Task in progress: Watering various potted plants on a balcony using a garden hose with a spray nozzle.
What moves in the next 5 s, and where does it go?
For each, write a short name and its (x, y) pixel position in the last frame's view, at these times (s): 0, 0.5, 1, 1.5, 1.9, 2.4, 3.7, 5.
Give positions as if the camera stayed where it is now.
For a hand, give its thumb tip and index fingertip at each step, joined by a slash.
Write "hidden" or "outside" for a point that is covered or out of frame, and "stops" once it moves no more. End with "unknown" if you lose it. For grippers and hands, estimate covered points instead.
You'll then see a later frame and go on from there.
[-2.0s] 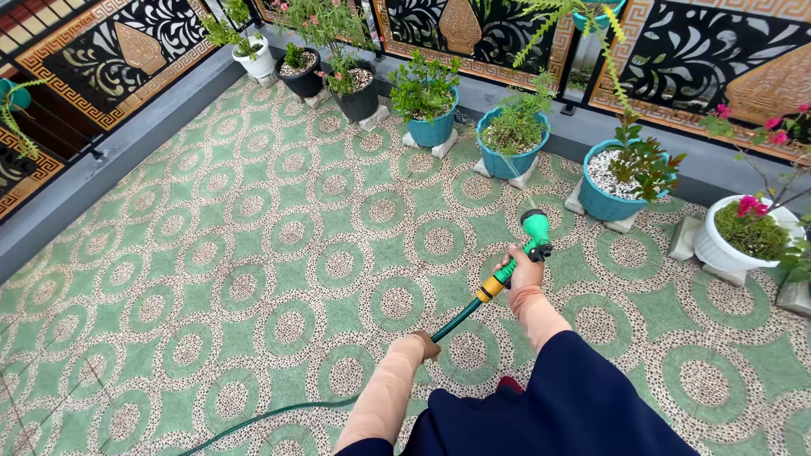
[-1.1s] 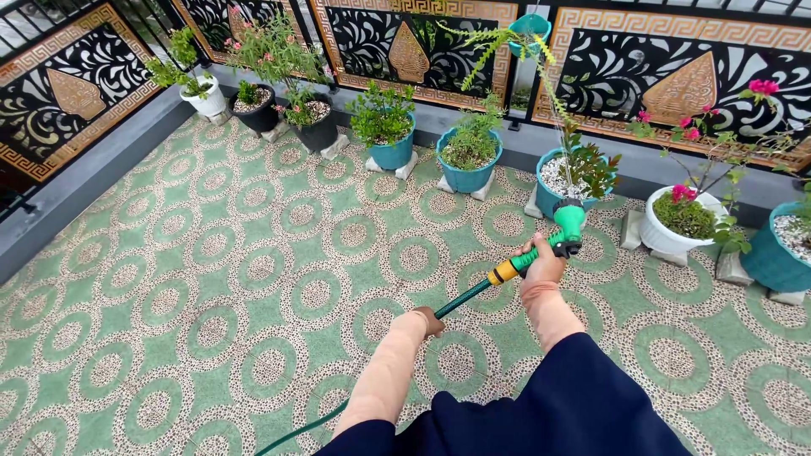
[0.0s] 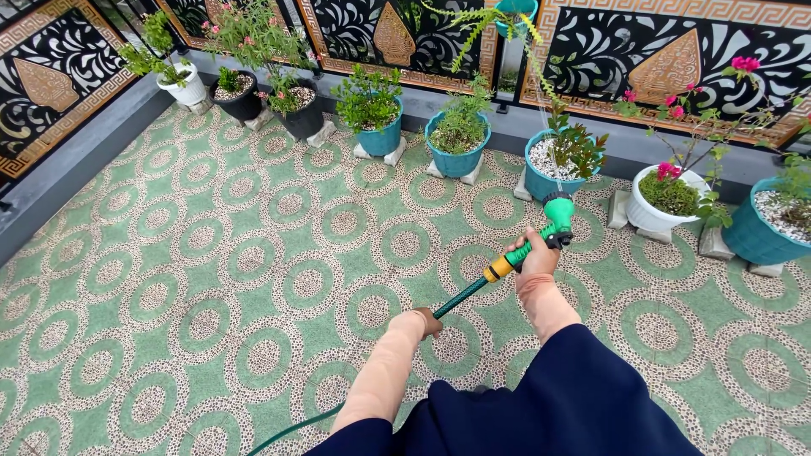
green garden hose with spray nozzle: (549, 231) (530, 246) (527, 248) (529, 252) (530, 256) (537, 262) (596, 306) (586, 299)
left hand: (439, 333)/(435, 337) (438, 361)/(435, 366) (442, 368)/(437, 372) (442, 369)/(439, 376) (437, 375)/(432, 380) (448, 385)/(441, 386) (495, 420)/(478, 415) (497, 426)/(488, 428)
right hand: (529, 226)/(529, 230) (513, 244)/(510, 251) (508, 248)/(508, 253) (510, 254)/(508, 257) (511, 257)/(509, 261) (519, 263)/(518, 267) (585, 309)/(584, 313) (572, 303)/(570, 308)

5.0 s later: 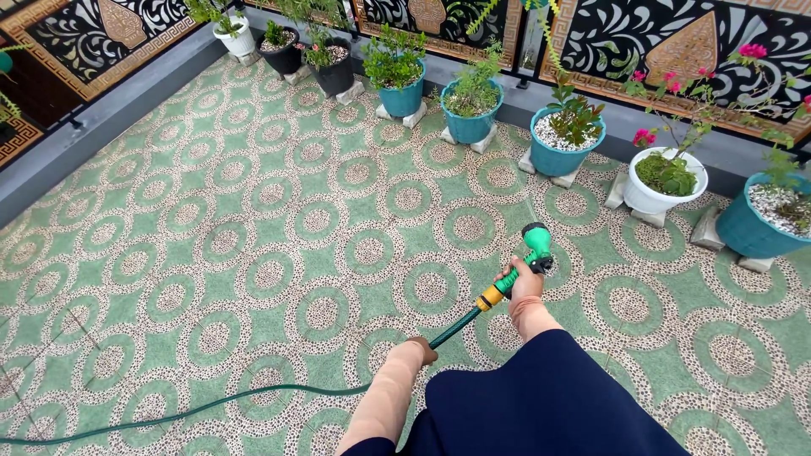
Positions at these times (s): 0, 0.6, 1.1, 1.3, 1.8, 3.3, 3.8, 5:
green garden hose with spray nozzle: (531, 256) (536, 265) (591, 276) (593, 282) (589, 289) (587, 284) (597, 292) (637, 346)
left hand: (433, 359)/(428, 362) (436, 359)/(427, 353) (463, 336)/(454, 331) (465, 342)/(457, 339) (462, 356)/(454, 352) (465, 355)/(456, 350) (470, 361)/(461, 357) (476, 377)/(470, 375)
right hand: (514, 255)/(512, 260) (518, 265)/(517, 266) (574, 268)/(574, 272) (576, 274)/(574, 280) (568, 282)/(568, 286) (564, 280)/(570, 283) (574, 288)/(577, 293) (616, 331)/(615, 337)

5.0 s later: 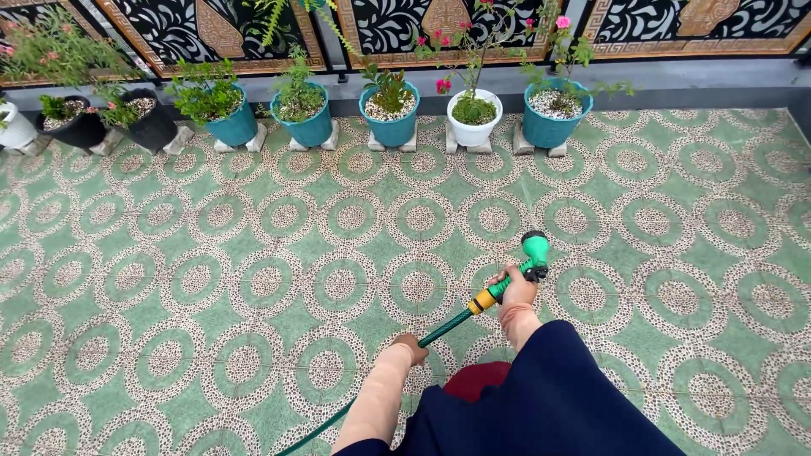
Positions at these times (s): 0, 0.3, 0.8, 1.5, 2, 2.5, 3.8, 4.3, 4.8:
green garden hose with spray nozzle: (527, 265) (526, 262) (530, 263) (525, 253) (524, 259) (529, 259) (576, 260) stops
left hand: (425, 356)/(419, 358) (427, 357)/(424, 361) (432, 360)/(424, 361) (428, 348)/(420, 343) (428, 353)/(423, 354) (429, 355)/(422, 356) (460, 331)/(446, 342) (459, 332)/(447, 343) (462, 337)/(449, 347)
right hand: (508, 261)/(509, 266) (508, 259)/(508, 262) (510, 261)/(511, 265) (504, 253)/(505, 258) (505, 258)/(507, 260) (511, 258)/(511, 261) (557, 252)/(559, 256) (557, 250)/(555, 259) (559, 254)/(557, 262)

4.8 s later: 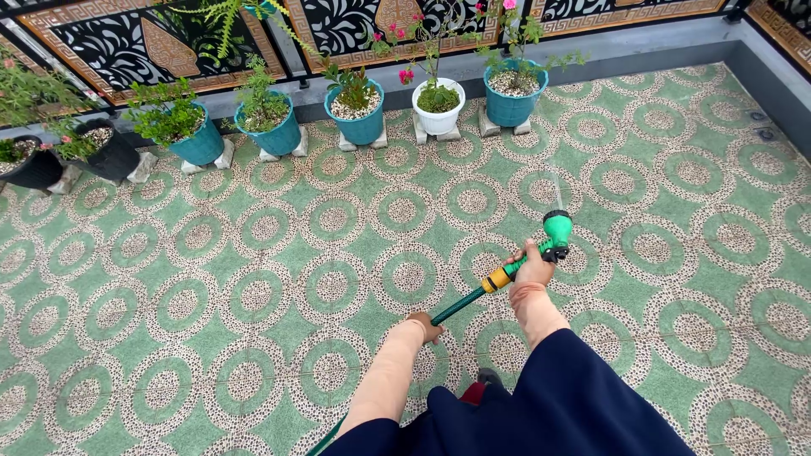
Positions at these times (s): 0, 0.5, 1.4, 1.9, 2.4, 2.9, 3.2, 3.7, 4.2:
green garden hose with spray nozzle: (546, 243) (546, 244) (556, 230) (562, 226) (543, 253) (516, 252) (491, 261) (477, 273) (439, 281)
left hand: (447, 331)/(436, 343) (449, 334)/(437, 348) (447, 305)/(435, 319) (444, 295)/(432, 300) (436, 322)/(428, 332) (423, 352)/(418, 358) (411, 375)/(405, 372) (402, 393)/(392, 386) (393, 416)/(383, 413)
right hand: (529, 238)/(529, 246) (530, 240)/(529, 246) (537, 225)/(537, 229) (539, 221)/(541, 224) (527, 246)/(525, 251) (497, 252)/(497, 258) (472, 262)/(472, 268) (454, 276)/(456, 280) (417, 294)/(417, 299)

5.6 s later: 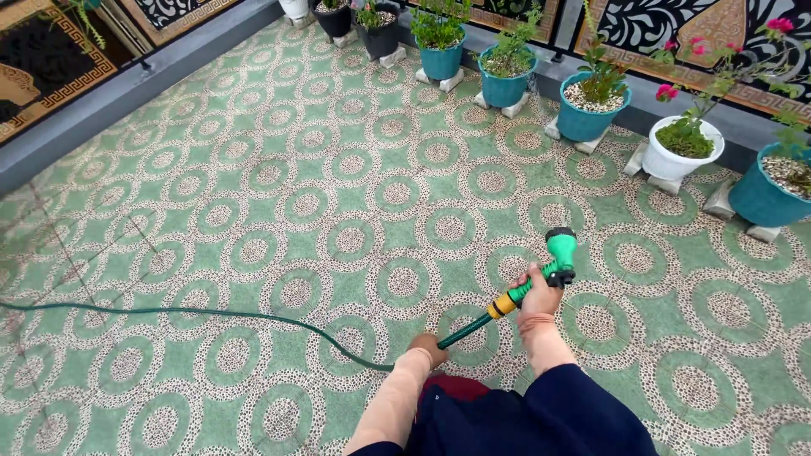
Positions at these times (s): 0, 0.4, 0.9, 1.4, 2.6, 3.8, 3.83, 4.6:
green garden hose with spray nozzle: (553, 266) (414, 264) (182, 409) outside hidden hidden hidden hidden
left hand: (449, 353)/(441, 347) (390, 371)/(382, 370) outside outside unknown
right hand: (532, 263)/(534, 268) (393, 288)/(398, 285) outside outside unknown

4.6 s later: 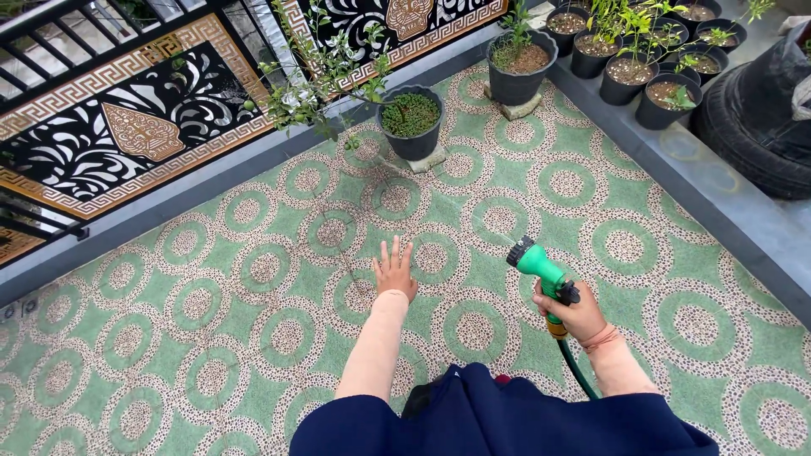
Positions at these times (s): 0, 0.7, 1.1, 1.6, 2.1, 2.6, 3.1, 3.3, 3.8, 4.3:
green garden hose with spray nozzle: (545, 270) (554, 259) (557, 261) (567, 258) (562, 243) (550, 250) (523, 246) (520, 240) (522, 245) (536, 248)
left hand: (410, 282)/(410, 241) (413, 283)/(411, 242) (418, 283)/(414, 242) (420, 270)/(421, 233) (433, 262)/(437, 227) (437, 259)/(438, 224) (508, 248)/(522, 250) (536, 265)/(550, 248) (546, 277)/(552, 258) (562, 279)/(564, 266)
right hand: (535, 300)/(536, 295) (543, 284)/(552, 286) (546, 288)/(555, 290) (555, 283)/(563, 286) (552, 271)/(563, 278) (538, 274)/(550, 282) (511, 271)/(527, 275) (514, 266)/(517, 263) (519, 267)/(517, 265) (536, 271)/(532, 266)

